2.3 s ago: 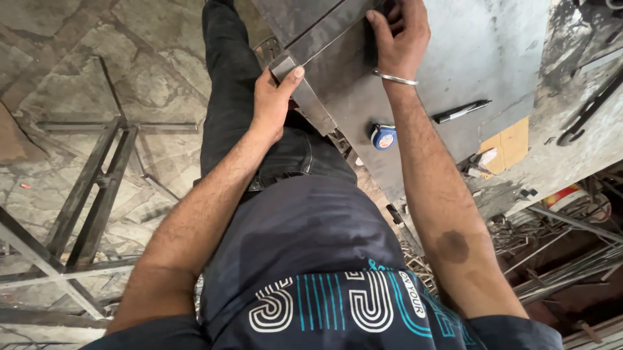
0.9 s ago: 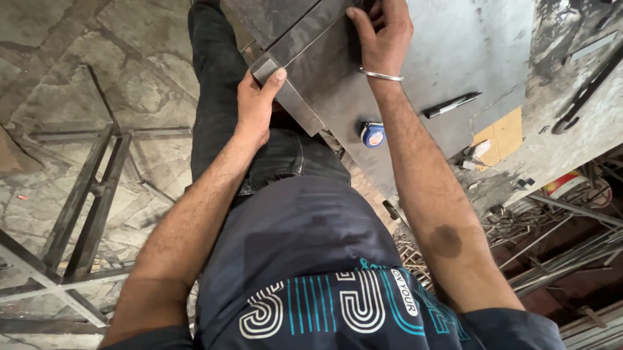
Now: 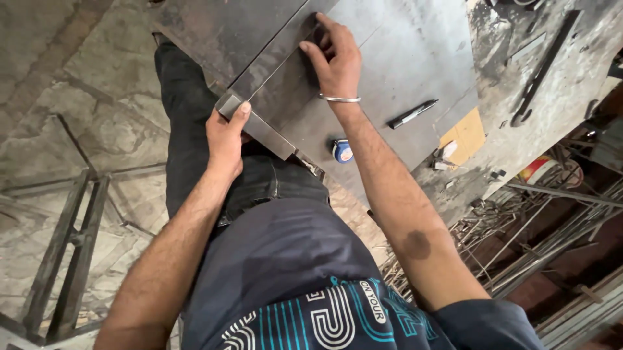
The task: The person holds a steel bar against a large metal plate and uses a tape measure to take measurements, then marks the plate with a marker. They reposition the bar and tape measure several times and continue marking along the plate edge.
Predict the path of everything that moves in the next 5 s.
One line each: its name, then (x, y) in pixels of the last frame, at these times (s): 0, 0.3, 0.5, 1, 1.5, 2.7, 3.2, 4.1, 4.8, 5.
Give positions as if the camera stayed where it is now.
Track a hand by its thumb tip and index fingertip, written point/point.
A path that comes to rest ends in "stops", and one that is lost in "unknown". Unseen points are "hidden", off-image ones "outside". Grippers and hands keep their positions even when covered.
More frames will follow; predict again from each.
black marker pen: (414, 114) (414, 114) (414, 114) (414, 114) (414, 114) (414, 114) (414, 114) (346, 38) (307, 7) (307, 6)
right hand: (302, 46)/(319, 14) (302, 48)/(319, 12) (301, 46)/(316, 13) (302, 46)/(314, 15) (303, 47)/(316, 17) (304, 44)/(317, 16) (383, 74)/(395, 53) (350, 37)/(364, 22) (296, 24)/(297, 10) (295, 22)/(296, 9)

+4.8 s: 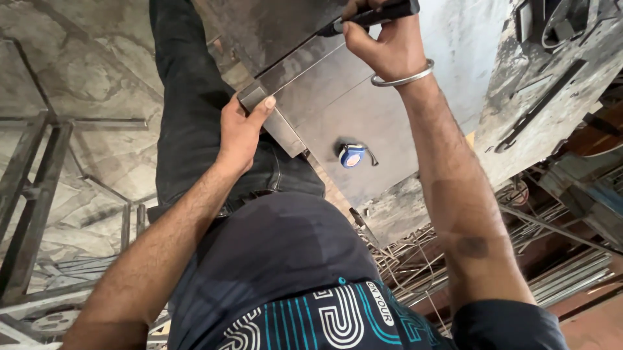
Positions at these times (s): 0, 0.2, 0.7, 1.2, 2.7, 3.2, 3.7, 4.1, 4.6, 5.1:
steel try square: (287, 70) (287, 71) (287, 70) (289, 70) (302, 59) (303, 63) (412, 120) (468, 151) (473, 164) (455, 156)
black marker pen: (370, 17) (369, 15) (375, 6) (380, 6) hidden (539, 36) (485, 171) (433, 204) (434, 189) (428, 178)
left hand: (271, 100)/(267, 91) (272, 100)/(268, 91) (272, 101)/(268, 91) (272, 101)/(268, 92) (269, 100)/(263, 96) (271, 106)/(268, 102) (344, 140)/(338, 133) (408, 145)/(398, 139) (341, 126)/(328, 110) (295, 126)/(284, 115)
right hand: (348, 28)/(354, 14) (347, 25)/(353, 11) (358, 12)/(358, 7) (358, 14)/(359, 5) unknown

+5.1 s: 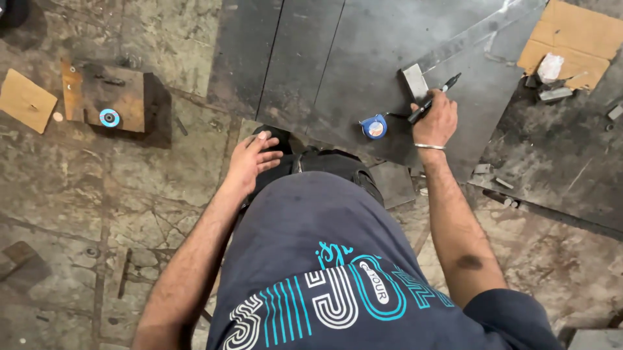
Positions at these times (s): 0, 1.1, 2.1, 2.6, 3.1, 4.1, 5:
steel try square: (440, 58) (420, 72) stops
black marker pen: (434, 98) (388, 71) (397, 71) stops
blue tape measure: (374, 127) (374, 127) (310, 153) (307, 134) (314, 128) (309, 127) (341, 19)
left hand: (263, 135)/(270, 135) (267, 130)/(274, 131) (288, 135)/(294, 141) (196, 85)/(196, 91) (208, 85)/(212, 89) (209, 87)/(209, 94) outside
right hand: (413, 107)/(430, 92) (389, 91)/(382, 74) (286, 140)/(297, 127) (287, 120)/(291, 119) (290, 112)/(296, 107) (286, 113)/(293, 109) outside

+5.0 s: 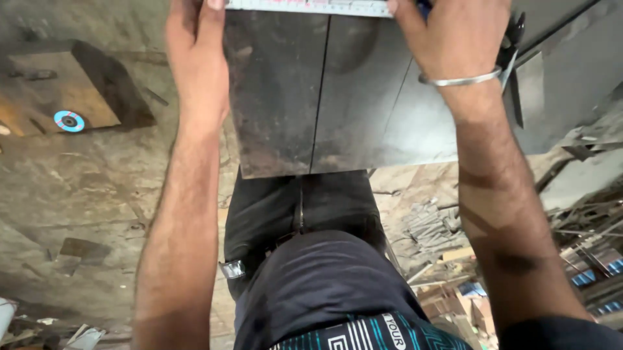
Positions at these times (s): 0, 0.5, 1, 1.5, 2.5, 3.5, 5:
steel try square: (531, 83) (531, 83) (531, 83) (531, 83) (531, 83) (547, 53) (276, 118)
blue tape measure: (422, 6) outside outside (348, 122) (424, 138) (421, 146) (421, 146)
left hand: (211, 2)/outside outside/(214, 15) outside/(214, 6) (193, 63)/(199, 71) (117, 130)/(121, 104) (258, 238)/(248, 223) (301, 198)/(263, 174)
right hand: (402, 6)/outside outside outside (323, 122)/(348, 122) (410, 133)/(449, 123) (512, 103)/(548, 92) (378, 227)/(386, 197)

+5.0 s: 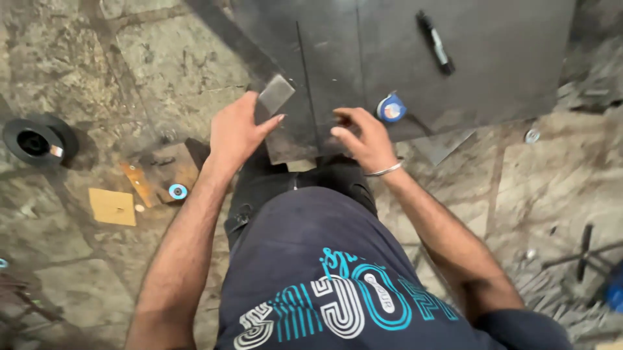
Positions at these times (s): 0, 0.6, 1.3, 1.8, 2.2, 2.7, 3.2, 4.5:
steel try square: (258, 70) (278, 23) (284, 21) (281, 18) outside outside outside outside
left hand: (281, 118)/(256, 103) (270, 71)/(268, 36) (258, 64)/(261, 44) (244, 91)/(253, 39) (248, 35)/(251, 2) outside outside outside
right hand: (334, 131)/(336, 112) (278, 67)/(296, 44) (276, 69)/(291, 40) (273, 66)/(293, 34) (243, 33)/(255, 18) outside (248, 3)/(254, 13) (282, 52)/(303, 51)

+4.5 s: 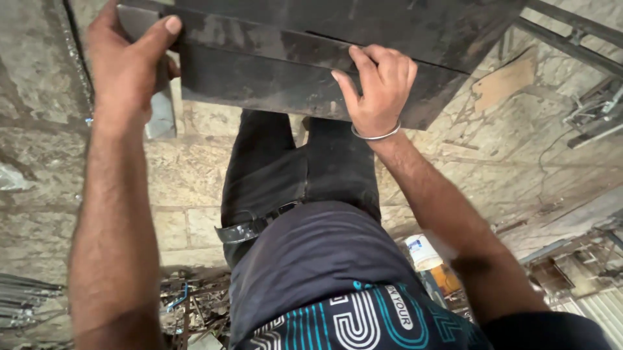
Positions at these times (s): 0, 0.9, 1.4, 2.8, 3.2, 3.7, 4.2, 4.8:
steel try square: (229, 35) (242, 37) (239, 35) (239, 36) (239, 36) (228, 31) stops
left hand: (172, 16)/(153, 4) (163, 25)/(144, 13) (167, 24)/(143, 12) (174, 18)/(155, 10) (173, 17)/(155, 11) (171, 10)/(156, 2) (172, 13)/(163, 15) (173, 12)/(163, 10)
right hand: (333, 75)/(353, 49) (373, 81)/(398, 59) (371, 81)/(397, 60) (408, 58)/(441, 34) outside outside (355, 43)/(359, 31) (339, 41)/(344, 26)

